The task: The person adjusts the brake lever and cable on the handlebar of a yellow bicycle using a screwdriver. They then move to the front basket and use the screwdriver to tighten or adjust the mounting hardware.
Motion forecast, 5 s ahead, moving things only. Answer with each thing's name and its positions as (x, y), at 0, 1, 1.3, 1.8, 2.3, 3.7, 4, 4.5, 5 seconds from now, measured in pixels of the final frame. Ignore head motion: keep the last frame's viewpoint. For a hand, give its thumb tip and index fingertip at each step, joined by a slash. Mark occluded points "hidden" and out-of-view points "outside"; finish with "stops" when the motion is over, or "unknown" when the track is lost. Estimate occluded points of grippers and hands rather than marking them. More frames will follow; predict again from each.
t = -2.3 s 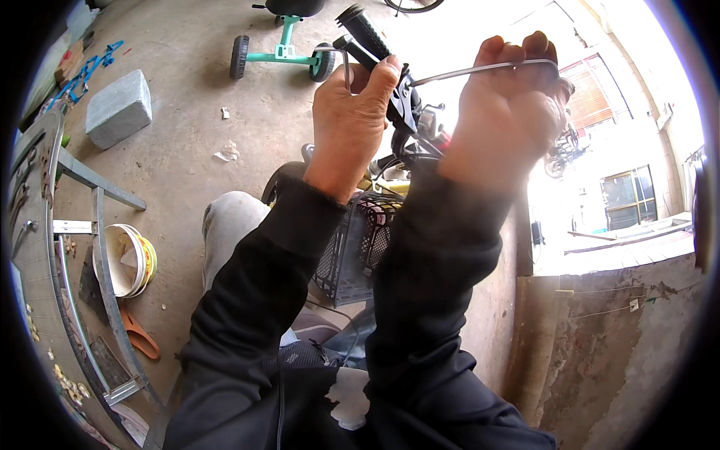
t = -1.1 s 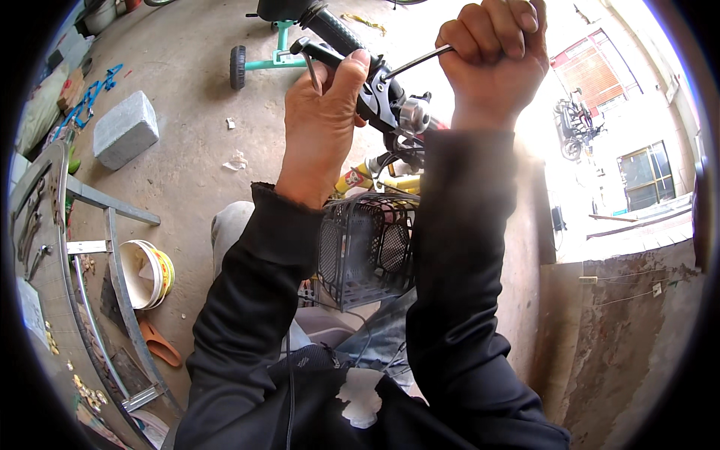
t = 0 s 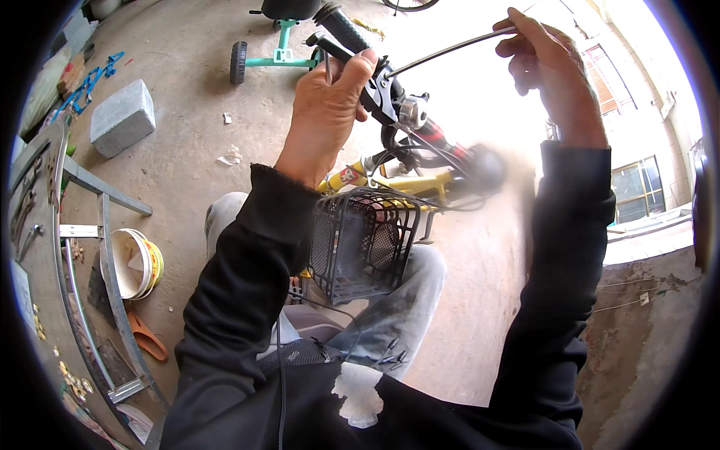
yellow child's bicycle with black basket: (377, 171) (381, 176) (378, 169) (379, 151) (377, 129) (379, 123) (372, 128) (365, 139) (359, 130)
long silver hex key: (456, 47) (472, 58) (464, 55) (467, 54) (458, 48) (462, 45) (457, 49) stops
thinner silver hex key: (327, 67) (333, 68) (328, 65) (328, 63) hidden hidden hidden (346, 50) (338, 47)
left hand: (374, 56)/(373, 78) (383, 59)/(379, 81) (379, 57)/(373, 82) (371, 54)/(371, 76) (363, 40)/(349, 74) (362, 33)/(375, 48) (368, 38)/(372, 59) (380, 45)/(380, 67) (378, 32)/(375, 61)
right hand: (518, 13)/(501, 32) (527, 38)/(505, 8) (530, 44)/(513, 16) (527, 53)/(507, 8) (529, 46)/(511, 16) (526, 33)/(517, 10) (524, 38)/(512, 20) (511, 40)/(527, 61) (511, 36)/(537, 59)

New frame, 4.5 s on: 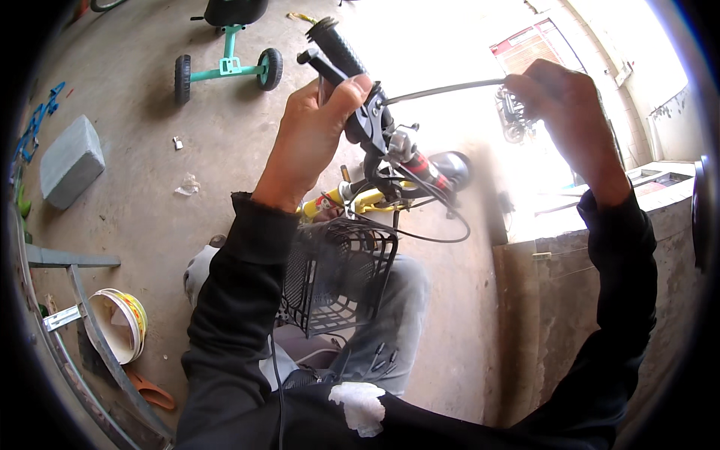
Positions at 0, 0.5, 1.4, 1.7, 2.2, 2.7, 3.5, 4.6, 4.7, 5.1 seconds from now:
yellow child's bicycle with black basket: (353, 196) (349, 193) (355, 202) (353, 202) (355, 200) (358, 198) (360, 203) (361, 192) (365, 189) (367, 187)
long silver hex key: (456, 87) (450, 82) (458, 91) (458, 96) (462, 92) (458, 81) (457, 93) (442, 79) (440, 84) (438, 77)
thinner silver hex key: (321, 88) (314, 89) (321, 89) (322, 92) (320, 90) (319, 89) (318, 91) (309, 54) stops
left hand: (363, 82)/(361, 106) (365, 71)/(357, 102) (366, 85)/(361, 114) (367, 87)/(366, 112) (369, 79)/(364, 110) (367, 84)/(364, 109) (365, 85)/(364, 113) (351, 80)/(341, 111) (356, 81)/(344, 108) (340, 74)/(333, 106)
right hand: (511, 80)/(519, 96) (510, 75)/(529, 94) (509, 84)/(538, 129) (516, 95)/(517, 112) (529, 107)/(529, 121) (525, 81)/(517, 66) (519, 84)/(503, 87) (527, 95)/(509, 65) (517, 97)/(500, 69) (536, 98)/(517, 82)

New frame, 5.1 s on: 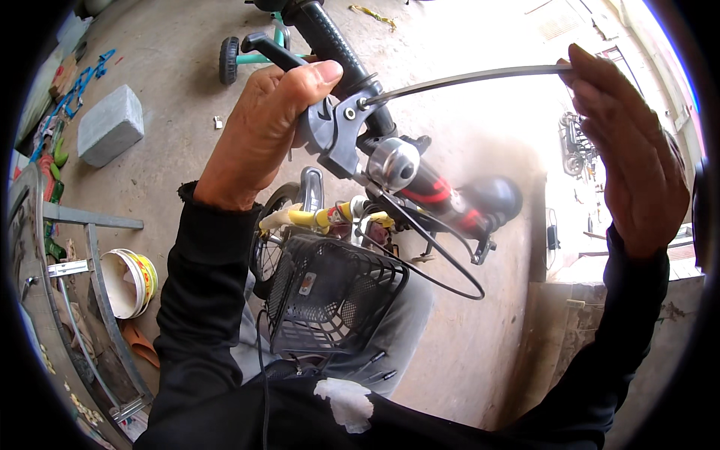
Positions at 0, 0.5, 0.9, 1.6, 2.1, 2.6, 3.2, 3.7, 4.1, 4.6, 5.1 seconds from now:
yellow child's bicycle with black basket: (353, 211) (351, 216) (358, 213) (358, 209) (364, 213) (359, 209) (347, 200) (345, 198) (355, 202) (345, 220) (334, 228)
long silver hex key: (470, 77) (473, 72) (478, 57) (476, 62) (490, 71) (502, 79) (492, 82) (489, 91) (491, 75) (487, 66) (486, 88)
left hand: (327, 66)/(328, 105) (338, 77)/(329, 118) (334, 70)/(334, 111) (328, 73)/(332, 116) (334, 68)/(343, 112) (332, 67)/(352, 99) (335, 74)/(348, 103) (338, 72)/(350, 107) (337, 66)/(340, 107) (339, 65)/(354, 96) (350, 70)/(345, 110)
right hand: (601, 123)/(577, 94) (602, 100)/(571, 64) (604, 83)/(581, 36) (582, 119)/(576, 56) (594, 153)/(597, 76) (614, 132)/(590, 61) (627, 183)/(610, 137) (634, 195)/(610, 171) (639, 203)/(610, 135) (666, 103)/(583, 77) (646, 66)/(577, 46)

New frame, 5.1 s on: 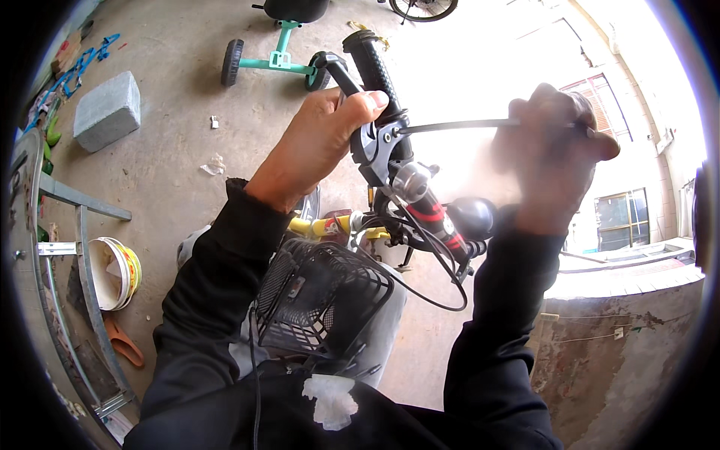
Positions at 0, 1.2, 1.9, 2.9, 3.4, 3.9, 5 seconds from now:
long silver hex key: (486, 124) (482, 117) (481, 116) (551, 84) (504, 166) (546, 198) (420, 327)
left hand: (386, 97)/(372, 128) (380, 92)/(387, 120) (373, 89)/(372, 117) (379, 98)/(376, 121) (360, 82)/(376, 104) (334, 78)/(347, 111) (384, 307)/(383, 299)
right hand: (612, 113)/(559, 98) (594, 91)/(536, 95) (605, 108)/(541, 92) (647, 110)/(623, 137) (610, 190)/(570, 190) (607, 237)/(590, 207) (411, 331)/(414, 312)

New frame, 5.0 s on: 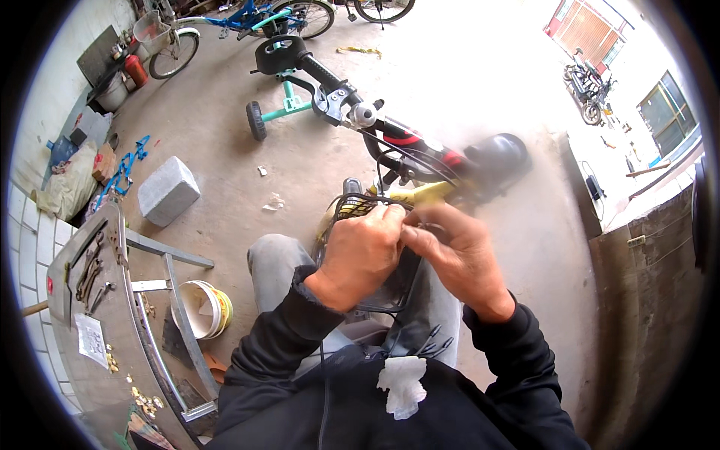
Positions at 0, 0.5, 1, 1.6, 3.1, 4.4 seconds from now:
yellow child's bicycle with black basket: (388, 193) (388, 193) (388, 193) (381, 189) (379, 188) (374, 184)
long silver hex key: (422, 225) (446, 192) (483, 171) (456, 138) (417, 70) (376, 59)
thinner silver hex key: hidden hidden (436, 102) (410, 88) (375, 55) (341, 54)
left hand: (400, 227)/(396, 221) (411, 205)/(414, 190) (298, 105)/(304, 109) (307, 102)/(345, 100) (316, 96)/(340, 116) (311, 96)/(330, 102)
right hand: (413, 228)/(412, 213) (430, 202)/(433, 196) (485, 91)/(480, 92) (438, 73)/(440, 70) (395, 29)/(380, 20) (339, 36)/(331, 30)

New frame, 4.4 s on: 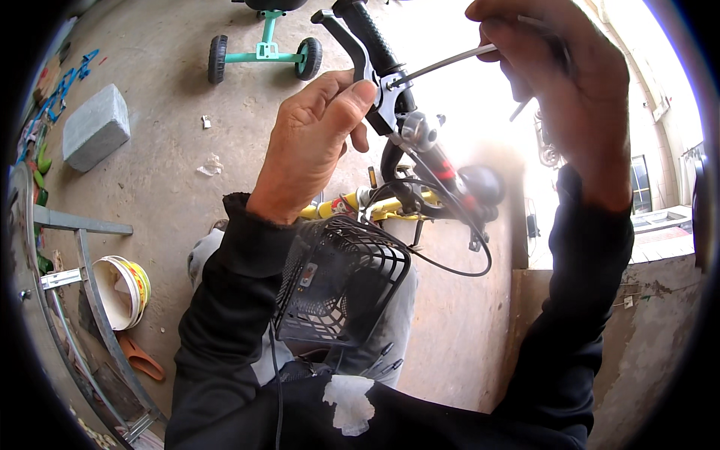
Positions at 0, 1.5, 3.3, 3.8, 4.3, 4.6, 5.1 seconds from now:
long silver hex key: (521, 108) hidden hidden hidden hidden hidden (550, 191)
thinner silver hex key: (467, 55) (465, 82) (454, 81) (451, 79) (452, 75) (453, 81) (467, 74)
left hand: (363, 82)/(373, 95) (374, 88)/(376, 85) (381, 85)/(381, 89) (383, 87)/(379, 89) (379, 87)/(381, 89) (378, 86)/(379, 89) (379, 81)/(354, 45)
right hand: (485, 31)/(477, 13) (509, 89)/(511, 76) (487, 85)/(487, 85) (482, 81)/(487, 87) (476, 83)/(483, 75) (492, 86)/(486, 95) (503, 75)/(472, 49)

